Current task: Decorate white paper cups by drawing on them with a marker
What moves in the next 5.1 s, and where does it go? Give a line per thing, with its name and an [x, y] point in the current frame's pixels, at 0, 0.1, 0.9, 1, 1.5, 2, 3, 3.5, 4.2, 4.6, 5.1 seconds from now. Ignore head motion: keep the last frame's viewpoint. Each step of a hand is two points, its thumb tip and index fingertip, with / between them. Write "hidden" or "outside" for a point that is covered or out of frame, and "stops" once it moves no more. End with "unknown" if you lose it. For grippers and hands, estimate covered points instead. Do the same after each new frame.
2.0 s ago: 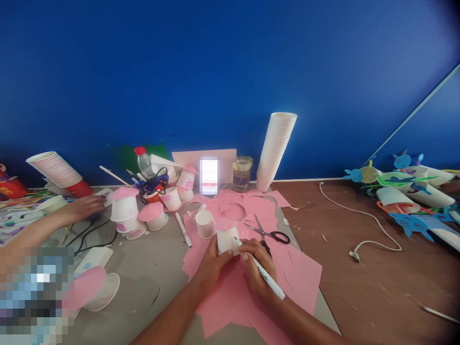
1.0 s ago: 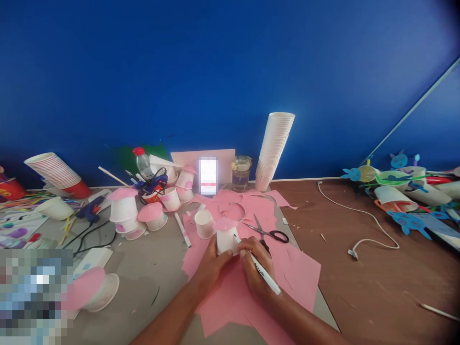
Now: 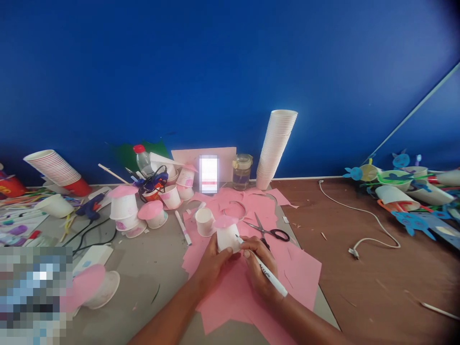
white paper cup with pink top: [228, 236] [228, 235] [231, 235] [231, 235] [231, 236] [235, 245] [231, 242] [233, 240] [228, 245] stops
white marker: [264, 269] [263, 266] [261, 251] [259, 249] [257, 250] [257, 251] [257, 252] [260, 248] [256, 248] [255, 246] [256, 245]
left hand: [233, 246]/[233, 234] [234, 246]/[233, 234] [225, 241]/[242, 240] unknown
right hand: [247, 250]/[240, 250] [247, 250]/[242, 245] [248, 242]/[249, 227] [247, 242]/[248, 225] [244, 246]/[245, 226] [244, 240]/[241, 230] [242, 244]/[244, 229] [246, 239]/[244, 229] [243, 244]/[236, 233] [242, 245]/[233, 236] [244, 246]/[235, 238]

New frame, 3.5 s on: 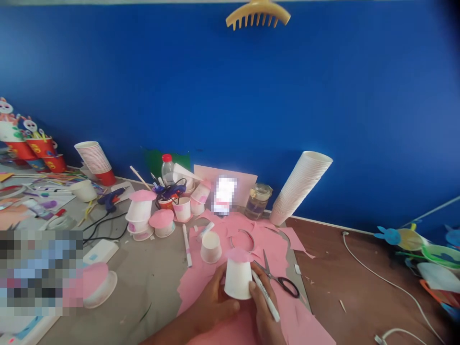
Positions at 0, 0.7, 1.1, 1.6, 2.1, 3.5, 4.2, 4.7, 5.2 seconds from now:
white paper cup with pink top: [238, 276] [232, 282] [234, 283] [235, 285] [232, 286] [229, 281] hidden hidden [227, 279]
white marker: [265, 295] [261, 297] [262, 295] [263, 294] [260, 295] outside outside outside outside
left hand: [241, 305]/[242, 264] [243, 296]/[246, 277] [241, 293]/[247, 280] [242, 294]/[248, 283] [243, 295]/[250, 279] [237, 289]/[231, 289] unknown
right hand: [252, 280]/[250, 264] [249, 288]/[242, 269] [248, 289]/[239, 274] [249, 291]/[241, 278] [245, 291]/[241, 273] [245, 319]/[239, 312] [244, 318]/[239, 308] [243, 315]/[237, 307] [245, 319]/[234, 314]

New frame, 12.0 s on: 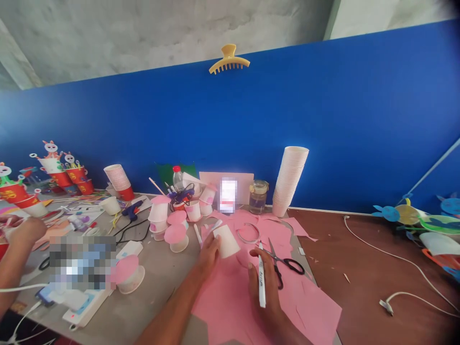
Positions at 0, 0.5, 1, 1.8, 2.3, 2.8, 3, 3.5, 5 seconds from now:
plain white paper cup: [226, 241] [234, 254] [234, 255] [236, 257] [238, 257] [233, 252] [233, 252] [232, 254] [234, 256]
white marker: [261, 278] [253, 285] [261, 290] [263, 291] [266, 291] [265, 292] [264, 293] [265, 290] [268, 267]
left hand: [221, 235]/[224, 228] [232, 250]/[241, 247] [237, 257]/[243, 250] [242, 264]/[243, 247] [243, 266]/[243, 247] [232, 247]/[237, 248] [231, 246]/[236, 248] [231, 246]/[238, 249] [233, 248]/[240, 247]
right hand: [251, 264]/[252, 251] [245, 273]/[244, 258] [252, 276]/[245, 259] [250, 273]/[244, 269] [252, 272]/[246, 267] [252, 276]/[246, 269] [250, 277]/[245, 269] [252, 273]/[248, 264] [255, 265]/[250, 270]

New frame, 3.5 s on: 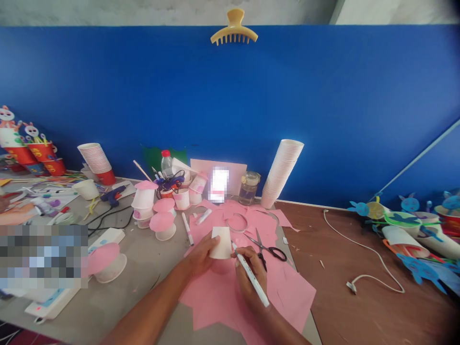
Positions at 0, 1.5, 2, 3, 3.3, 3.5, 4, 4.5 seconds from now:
white marker: [252, 276] [255, 255] [253, 255] [255, 258] [254, 259] [255, 259] [247, 296] [234, 310]
right hand: [239, 261]/[236, 252] [243, 253]/[238, 258] [241, 255]/[237, 260] [241, 257]/[236, 259] [241, 257]/[236, 260] [241, 257]/[236, 258] [235, 278]/[228, 263] [222, 292]/[215, 278]

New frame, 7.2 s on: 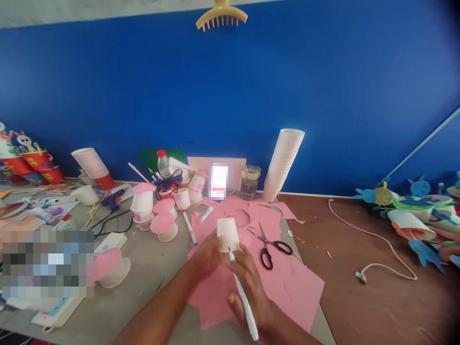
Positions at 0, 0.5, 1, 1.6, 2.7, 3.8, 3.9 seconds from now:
white marker: [244, 295] [253, 285] [254, 281] [252, 279] [252, 279] [254, 275] [255, 274]
left hand: [225, 236]/[232, 231] [218, 229]/[235, 241] [219, 230]/[232, 237] [222, 231]/[232, 228] stops
right hand: [230, 297]/[227, 265] [244, 278]/[232, 256] [241, 266]/[237, 257] [240, 263]/[235, 259] [241, 264]/[234, 263] [242, 259]/[237, 254] [243, 258]/[237, 253]

